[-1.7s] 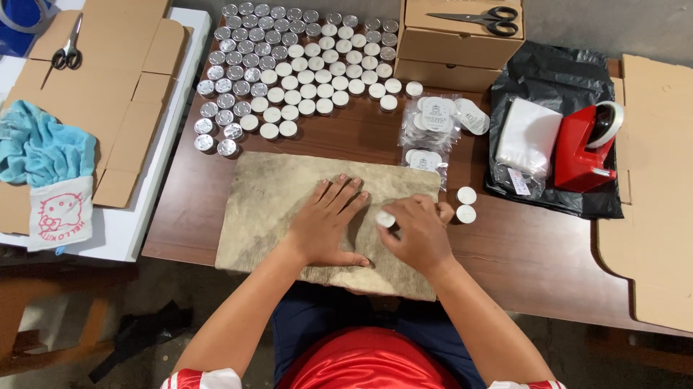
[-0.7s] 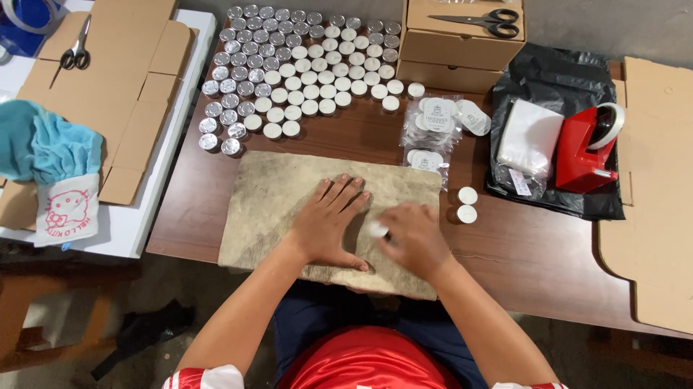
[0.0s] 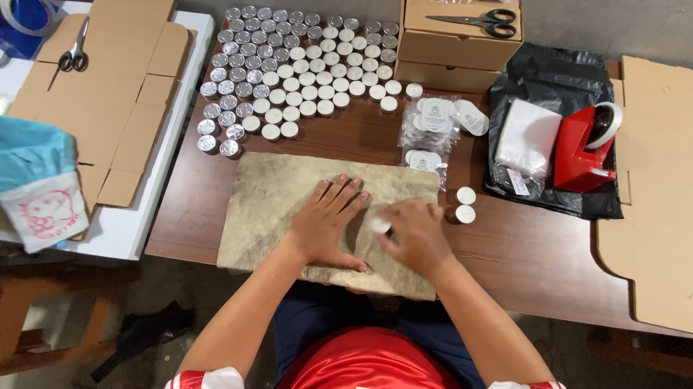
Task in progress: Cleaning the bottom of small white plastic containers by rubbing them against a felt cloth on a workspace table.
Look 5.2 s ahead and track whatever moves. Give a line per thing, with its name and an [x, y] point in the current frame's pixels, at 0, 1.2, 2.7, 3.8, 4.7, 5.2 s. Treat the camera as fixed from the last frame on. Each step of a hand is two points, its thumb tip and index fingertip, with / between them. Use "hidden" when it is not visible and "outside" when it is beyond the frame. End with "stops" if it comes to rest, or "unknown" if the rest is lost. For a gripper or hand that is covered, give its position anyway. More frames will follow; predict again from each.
small round white tealight-style container: [380, 225] [385, 226] [485, 203] stops
small round white tealight-style container: [325, 107] [325, 107] [325, 107] [329, 122] [369, 216] [373, 224]
small round white tealight-style container: [341, 99] [341, 99] [341, 99] hidden [390, 223] [390, 232]
right hand: [375, 236]/[376, 218] [379, 238]/[375, 218] [487, 217]/[500, 203] [332, 135]/[335, 114] [369, 226]/[369, 202] [367, 235]/[366, 214]

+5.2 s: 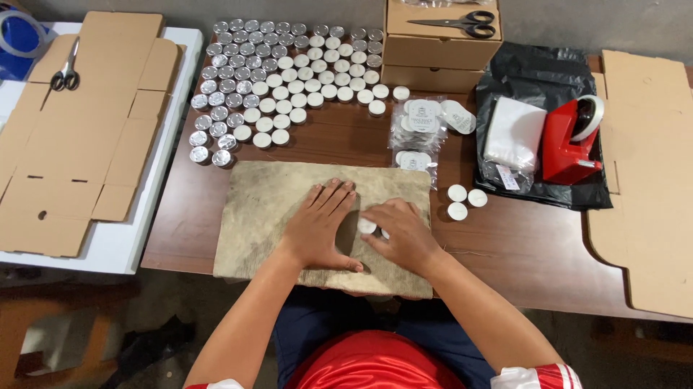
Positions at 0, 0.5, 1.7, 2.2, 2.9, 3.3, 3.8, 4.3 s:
small round white tealight-style container: [367, 225] [365, 229] [369, 219] [360, 230] [362, 230] [355, 244] [365, 224] [360, 241]
left hand: [365, 276]/[353, 196] [364, 278]/[355, 195] [364, 278]/[354, 195] [365, 279]/[354, 196] [364, 278]/[354, 196] [362, 276]/[355, 196] [362, 272]/[356, 192] [283, 182]/[273, 185]
right hand: [363, 237]/[361, 216] [363, 239]/[355, 219] [369, 231]/[359, 218] [360, 239]/[354, 219] [362, 243]/[359, 223] [357, 252]/[354, 231] [364, 238]/[362, 216] [358, 249]/[354, 229]

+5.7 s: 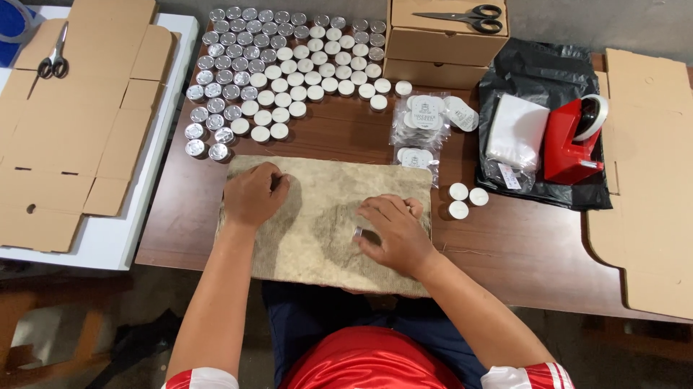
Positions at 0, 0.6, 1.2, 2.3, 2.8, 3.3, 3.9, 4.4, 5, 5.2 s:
right hand: [355, 240]/[358, 220] [355, 243]/[360, 225] [356, 236]/[358, 217] [354, 240]/[355, 221] [355, 229]/[358, 213] [359, 226]/[355, 215] [353, 242]/[356, 227] [354, 233]/[356, 214] [351, 235]/[352, 218] [352, 244]/[351, 229]

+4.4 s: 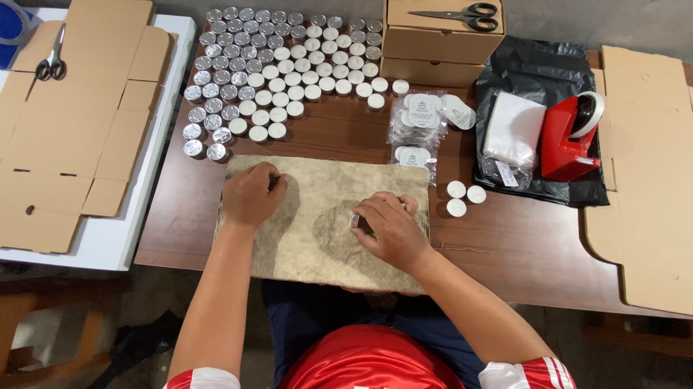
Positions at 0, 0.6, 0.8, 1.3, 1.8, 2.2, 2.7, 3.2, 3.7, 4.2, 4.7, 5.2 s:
small round white tealight-style container: [355, 220] [354, 225] [353, 235] [355, 223] [354, 230] [355, 227] [354, 228] [353, 241] [353, 227] [354, 224] [350, 242] [352, 226]
right hand: [352, 232]/[354, 213] [349, 234]/[350, 217] [350, 243]/[349, 228] [350, 232]/[353, 214] [351, 238]/[352, 221] [352, 238]/[351, 221] [351, 231]/[349, 221] [351, 251]/[350, 233] [350, 237]/[351, 221] [352, 230]/[352, 219] [347, 248]/[347, 232] [348, 238]/[350, 215]

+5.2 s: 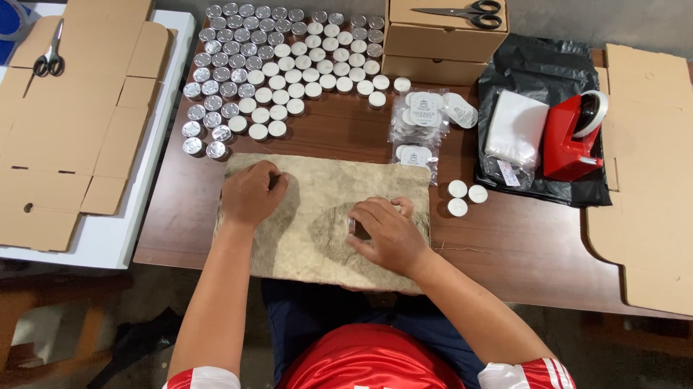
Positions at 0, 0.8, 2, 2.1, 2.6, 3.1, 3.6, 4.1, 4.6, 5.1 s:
small round white tealight-style container: [352, 226] [355, 221] [479, 214] stops
small round white tealight-style container: hidden hidden [388, 227] [388, 227] [385, 225] [352, 214] [351, 220] stops
right hand: [348, 237]/[351, 215] [351, 230]/[355, 211] [468, 228]/[495, 211] [470, 226]/[499, 210] [378, 235]/[377, 216] [349, 225]/[349, 209] [346, 232]/[351, 217] stops

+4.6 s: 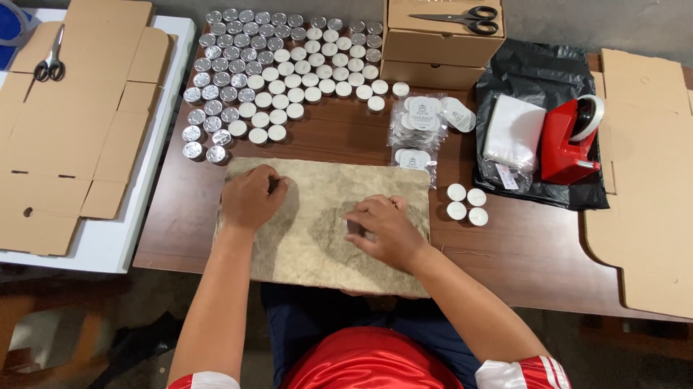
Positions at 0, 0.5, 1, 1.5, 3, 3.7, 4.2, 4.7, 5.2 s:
small round white tealight-style container: [353, 227] [352, 230] [361, 213] [369, 206] [362, 219] [357, 219] [360, 218] stops
right hand: [346, 237]/[346, 218] [349, 240]/[348, 221] [357, 225]/[356, 206] [364, 219]/[364, 202] [353, 230]/[355, 203] [361, 232]/[349, 201] [361, 234]/[349, 202] [358, 229]/[355, 201] [355, 225]/[357, 203]

